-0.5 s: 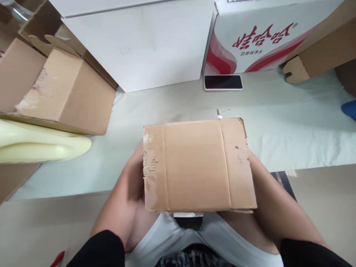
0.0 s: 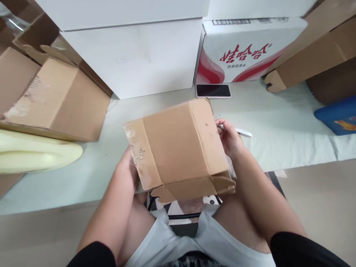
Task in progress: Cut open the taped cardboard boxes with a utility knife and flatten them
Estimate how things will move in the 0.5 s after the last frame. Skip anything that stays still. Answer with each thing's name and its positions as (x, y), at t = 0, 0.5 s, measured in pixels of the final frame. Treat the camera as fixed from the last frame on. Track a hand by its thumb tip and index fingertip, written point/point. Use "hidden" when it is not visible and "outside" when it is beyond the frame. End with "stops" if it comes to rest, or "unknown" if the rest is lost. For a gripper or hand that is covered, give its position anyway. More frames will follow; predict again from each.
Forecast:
brown cardboard box with tabbed flaps: (178, 151) (165, 120)
right hand: (224, 121)/(218, 127) (217, 121)/(218, 116)

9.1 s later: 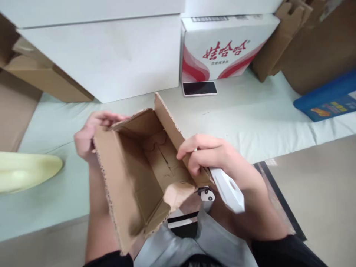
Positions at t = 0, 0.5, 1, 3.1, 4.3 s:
white utility knife: (225, 187) (217, 166) (178, 157) (194, 139) (190, 156)
brown cardboard box with torn corrugated patch: (147, 171) (145, 167) (122, 157) (158, 119) (141, 150)
left hand: (93, 120)/(111, 119) (49, 144)/(84, 159) outside/(70, 155) (136, 139)/(135, 149) (115, 143)/(104, 128)
right hand: (189, 174)/(202, 181) (194, 161)/(200, 166) (162, 166)/(164, 128) (180, 139)/(173, 135) (173, 160)/(163, 155)

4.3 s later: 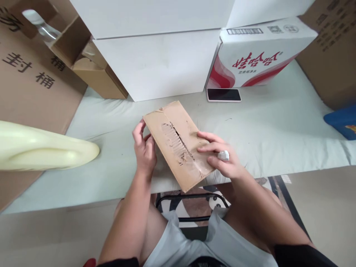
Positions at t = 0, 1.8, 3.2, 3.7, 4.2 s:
white utility knife: (222, 156) (240, 180) (254, 174) (255, 176) (262, 173)
brown cardboard box with torn corrugated patch: (179, 145) hidden (192, 157) stops
right hand: (204, 158)/(196, 152) (201, 158)/(202, 157) (217, 160)/(218, 163) (207, 156)/(215, 152) (209, 154)/(214, 151)

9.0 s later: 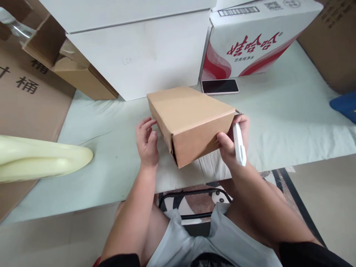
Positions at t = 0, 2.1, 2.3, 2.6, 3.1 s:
white utility knife: (239, 142) (249, 137) (235, 133) (251, 130) (260, 170)
brown cardboard box with torn corrugated patch: (190, 123) (183, 140) (184, 141) (187, 136) (196, 146)
left hand: (156, 132)/(155, 122) (121, 148)/(140, 122) (133, 144)/(140, 123) (147, 134)/(144, 122) (162, 139)/(160, 130)
right hand: (217, 135)/(230, 125) (222, 122)/(211, 128) (219, 120)/(225, 124) (237, 114)/(244, 115) (217, 168)/(225, 159)

